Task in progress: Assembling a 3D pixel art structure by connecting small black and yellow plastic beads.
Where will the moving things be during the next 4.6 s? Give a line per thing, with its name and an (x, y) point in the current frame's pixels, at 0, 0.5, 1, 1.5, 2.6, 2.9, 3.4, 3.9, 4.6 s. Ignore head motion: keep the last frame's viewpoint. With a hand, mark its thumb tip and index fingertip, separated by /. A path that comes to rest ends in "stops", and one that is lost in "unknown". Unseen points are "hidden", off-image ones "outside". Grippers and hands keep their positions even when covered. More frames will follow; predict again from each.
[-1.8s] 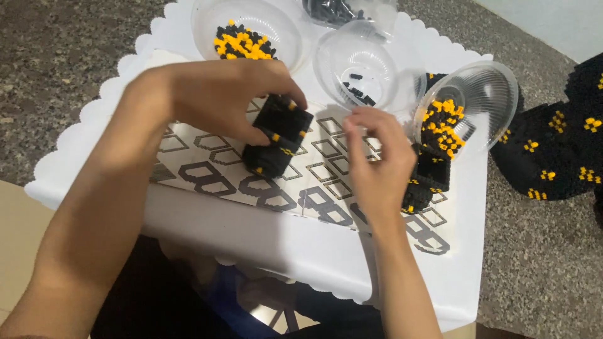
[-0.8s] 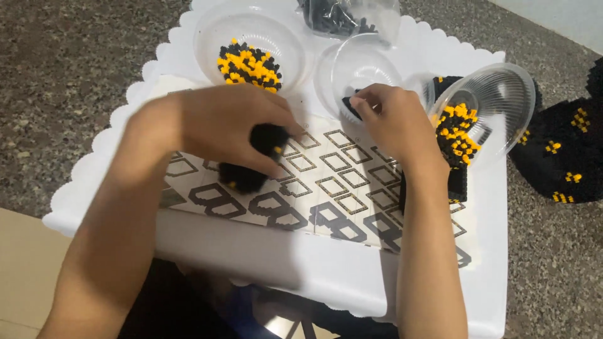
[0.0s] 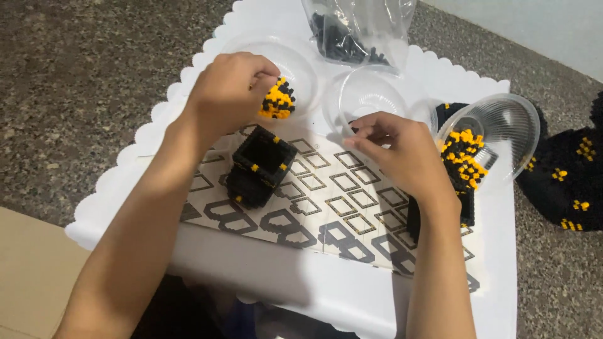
small black bead strip: (355, 129) (355, 128) (375, 111) (373, 112) (378, 120) (384, 126) (383, 128) hidden hidden
tiny black bead: hidden hidden hidden hidden hidden hidden (277, 57) (288, 56) (361, 106)
left hand: (257, 85)/(243, 86) (253, 73)/(269, 69) (255, 78)/(287, 80) (255, 78)/(282, 80) (258, 74)/(252, 77) (256, 70)/(256, 81) (275, 59)/(279, 53) (290, 59)/(296, 56) (376, 108)/(379, 110)
right hand: (346, 143)/(353, 135) (366, 139)/(360, 127) (375, 116)/(371, 104) (376, 115)/(371, 106) (382, 110)/(377, 101) (390, 122)/(388, 108) (381, 139)/(386, 120) (377, 126)/(368, 116) (369, 132)/(366, 124)

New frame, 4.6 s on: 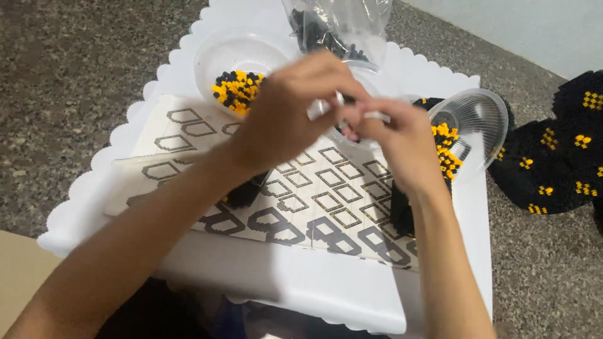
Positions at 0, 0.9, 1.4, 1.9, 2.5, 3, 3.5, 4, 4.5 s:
small black bead strip: hidden (381, 130) (372, 129) (369, 128) (366, 132) stops
tiny black bead: (347, 99) (363, 105) (371, 108) (366, 119) stops
left hand: (361, 101)/(364, 102) (373, 133)/(369, 112) (367, 121)/(364, 118) (359, 130)/(371, 112) (359, 131)/(372, 113) (361, 129)/(372, 115) stops
right hand: (353, 125)/(350, 117) (387, 137)/(369, 119) (379, 137)/(366, 118) (381, 134)/(373, 121) (374, 138)/(373, 122) stops

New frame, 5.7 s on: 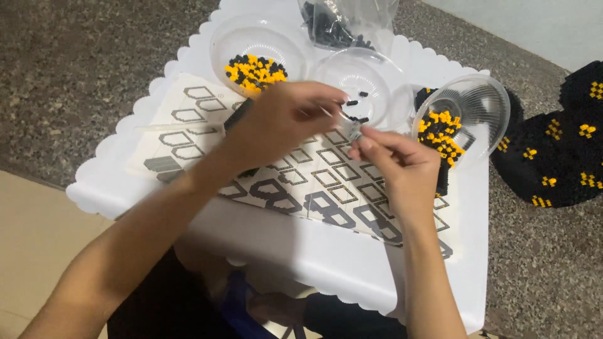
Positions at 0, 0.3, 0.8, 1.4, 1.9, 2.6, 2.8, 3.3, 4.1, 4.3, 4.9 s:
small white plastic mallet: (182, 127) (182, 127) (283, 165) (322, 154) (314, 171) (316, 163) (324, 157) (318, 167) (296, 170) (284, 170) (277, 145)
small black bead strip: (355, 136) (318, 168) (325, 165) (325, 167) (327, 168) (330, 170) (331, 170) (331, 173) (337, 163) (339, 158) (369, 141)
left hand: (340, 123)/(348, 100) (189, 126)/(180, 100) (266, 181)/(276, 179) (278, 184)/(311, 155) (275, 200)/(308, 167) (279, 190)/(310, 160) (286, 186)/(316, 154) (282, 195)/(304, 173) (267, 196)/(290, 174) (277, 188)/(292, 178) (274, 182)/(270, 174)
right hand: (363, 143)/(363, 130) (325, 177)/(324, 171) (339, 172)/(344, 157) (341, 178)/(348, 155) (339, 179)/(350, 154) (342, 180)/(352, 155) (343, 179)/(352, 154) (340, 181)/(352, 155) (346, 176)/(357, 150) (348, 172)/(362, 148) (374, 155)/(396, 136)

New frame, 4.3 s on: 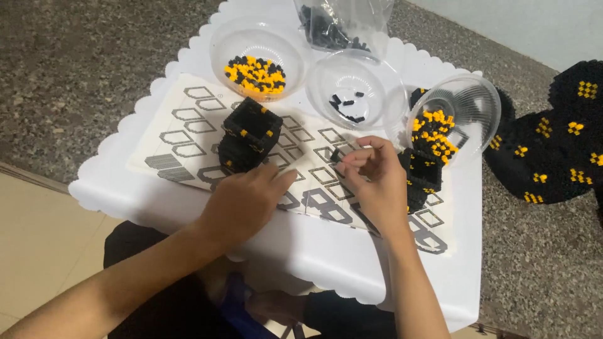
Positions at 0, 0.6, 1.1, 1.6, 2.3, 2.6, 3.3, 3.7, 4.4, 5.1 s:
small white plastic mallet: (283, 168) (276, 143) (260, 156) (260, 156) (260, 156) (260, 156) (260, 156) (260, 156) (260, 156) hidden
small black bead strip: (336, 155) (365, 138) (357, 139) (344, 143) (389, 107) (380, 118) (394, 117) (396, 117) (395, 118) (374, 125)
left hand: (276, 184)/(290, 175) (273, 179)/(269, 171) (348, 131)/(349, 125) (337, 130)/(341, 137) (281, 33)/(286, 35) (266, 69)/(277, 74) (250, 74)/(269, 81) (254, 74)/(266, 80) (273, 55)/(280, 46) (357, 120)/(363, 104)
right hand: (345, 169)/(358, 145) (370, 152)/(390, 133) (364, 152)/(387, 131) (349, 154)/(376, 127) (390, 114)/(398, 97) (376, 124)/(384, 112) (387, 119)/(399, 116) (388, 119)/(402, 117) (391, 119)/(402, 115) (376, 128)/(378, 121)

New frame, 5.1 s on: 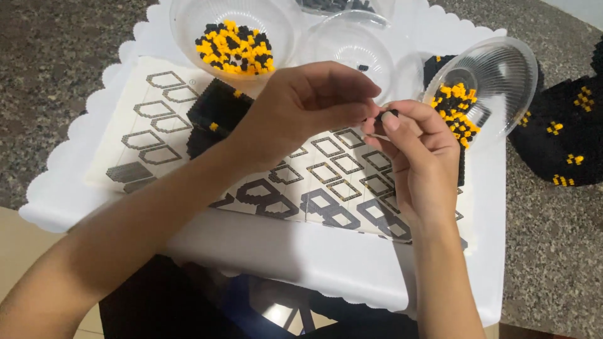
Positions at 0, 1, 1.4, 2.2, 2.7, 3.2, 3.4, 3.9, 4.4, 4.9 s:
black hollow bead structure with yellow dots: (218, 119) (218, 119) (218, 119) (218, 119) (218, 119) (218, 119) (210, 132) (205, 128) stops
small white plastic mallet: hidden hidden hidden hidden hidden hidden (262, 134) (314, 159) (313, 149) (318, 140)
small black bead strip: (386, 116) (373, 119) (373, 118) (371, 119) (370, 122) (326, 152) (327, 158) (326, 161) (326, 156) (329, 156)
left hand: (366, 117)/(374, 93) (362, 125)/(368, 105) (366, 126)/(364, 109) (364, 125)/(366, 105) (359, 134)/(365, 109) (300, 151)/(307, 125) (268, 166)/(259, 146) (281, 182)/(299, 169) (288, 171)/(316, 145) (289, 164)/(317, 135)
right hand: (389, 121)/(392, 110) (388, 121)/(394, 122) (387, 121)/(396, 118) (383, 124)/(390, 117) (379, 127)/(385, 110) (335, 149)/(333, 147) (331, 154)/(333, 149) (344, 153)/(337, 147) stops

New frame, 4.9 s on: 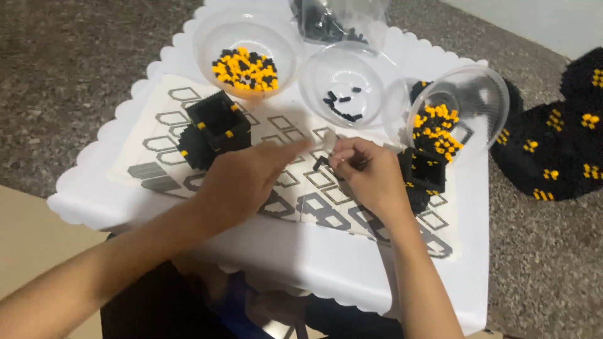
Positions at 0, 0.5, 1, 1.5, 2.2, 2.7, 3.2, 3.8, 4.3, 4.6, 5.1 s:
small white plastic mallet: (312, 147) (306, 157) (306, 148) (309, 159) (315, 160) (310, 164) (312, 175) (305, 173) (299, 151) hidden hidden
small black bead strip: (321, 163) (319, 166) (320, 162) (320, 166) (321, 168) (323, 174) (323, 176) (323, 178) (323, 158) (351, 144) (353, 135)
left hand: (285, 164)/(309, 140) (284, 174)/(302, 157) (287, 163)/(300, 145) (290, 171)/(307, 156) (293, 172)/(314, 155) (298, 174)/(306, 162) (300, 180)/(306, 169) (294, 182)/(302, 174) (299, 153)/(295, 142) (352, 137)/(359, 130) (339, 123)/(351, 110)
right hand: (336, 161)/(331, 154) (338, 166)/(331, 146) (324, 174)/(327, 136) (333, 175)/(340, 134) (328, 181)/(334, 142) (334, 185)/(345, 160) (333, 185)/(341, 160) (332, 186)/(338, 164) (332, 176)/(346, 153) (354, 153)/(380, 131) (357, 145)/(384, 128)

